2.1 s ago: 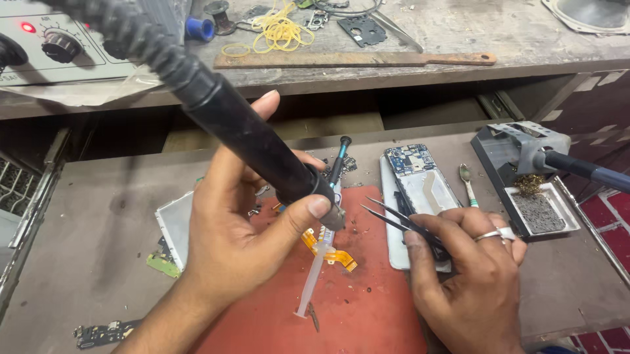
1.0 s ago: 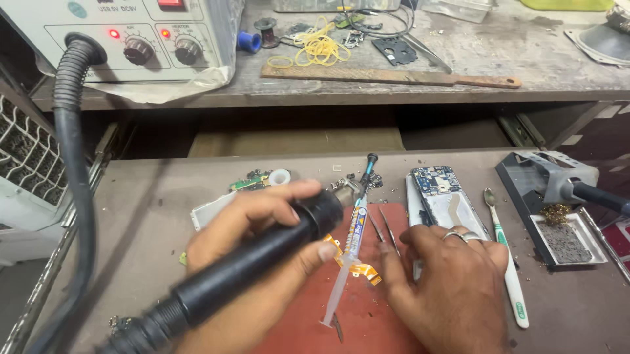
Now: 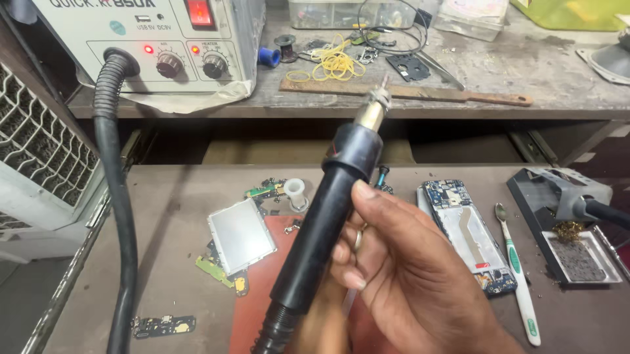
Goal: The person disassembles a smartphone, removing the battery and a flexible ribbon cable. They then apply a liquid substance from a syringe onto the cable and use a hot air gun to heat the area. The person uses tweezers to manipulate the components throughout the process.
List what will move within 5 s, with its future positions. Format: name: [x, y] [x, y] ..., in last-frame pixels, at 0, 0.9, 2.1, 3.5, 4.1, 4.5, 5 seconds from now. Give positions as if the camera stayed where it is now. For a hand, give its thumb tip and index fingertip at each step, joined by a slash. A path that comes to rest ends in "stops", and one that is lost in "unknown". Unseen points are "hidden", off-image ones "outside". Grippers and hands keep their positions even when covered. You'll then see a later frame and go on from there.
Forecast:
black hot air gun: [323, 221] outside outside outside [6, 37] hidden hidden
left hand: [350, 276]/[320, 211] [2, 46]/outside [44, 46]/outside [28, 50]/outside [30, 70]/[21, 62] [130, 218]/[133, 162] [333, 310]/[340, 268]
right hand: [373, 191]/[339, 207] outside [180, 8]/outside [299, 84]/outside [472, 194]/[523, 118] [536, 276]/[555, 251] [446, 309]/[447, 296]

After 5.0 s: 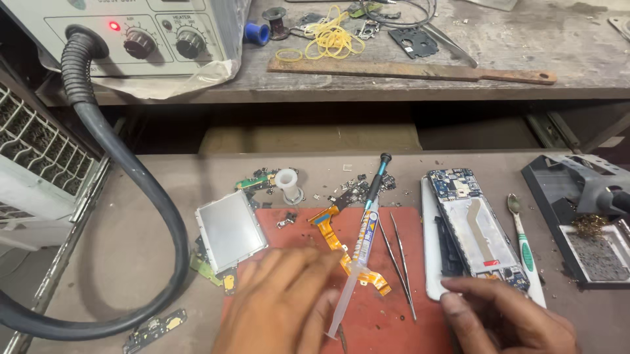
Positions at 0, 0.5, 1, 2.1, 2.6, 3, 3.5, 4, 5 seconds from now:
flux paste syringe: [355, 267] [357, 267] [360, 272] [334, 254] stops
orange flex ribbon cable: [345, 259] [345, 259] [345, 259] [345, 259] [345, 259] [346, 262] [278, 160] [380, 278] [392, 276]
left hand: [328, 300]/[336, 254] [321, 331]/[362, 273] [330, 348]/[371, 279] [295, 321]/[333, 245] [308, 240]/[312, 191] [317, 219]/[317, 212] [256, 152]/[257, 140] [396, 310]/[394, 312] [394, 326]/[351, 283]
right hand: [454, 296]/[456, 283] [444, 305]/[447, 292] [440, 306]/[444, 289] [443, 303]/[446, 287] [441, 307]/[444, 288] [442, 305]/[444, 286] [445, 303]/[446, 283] [442, 311]/[426, 287] [408, 312]/[433, 259]

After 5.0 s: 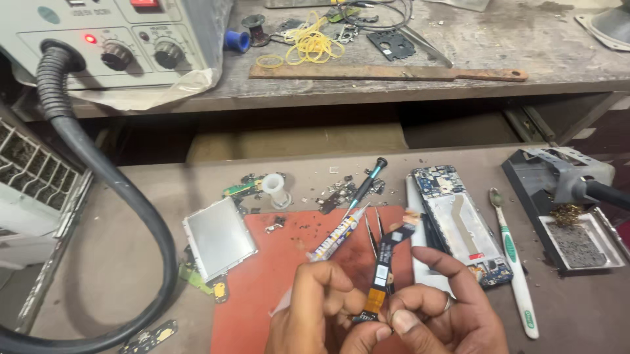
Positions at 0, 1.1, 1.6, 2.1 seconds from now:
orange flex ribbon cable: [382, 273] hidden [345, 265] [387, 281]
left hand: [384, 322]/[341, 282] [312, 283]/[329, 249] [339, 285]/[361, 228] [308, 288]/[319, 258]
right hand: [398, 308]/[421, 254] [422, 270]/[430, 251] [406, 298]/[413, 248] [416, 290]/[409, 283]

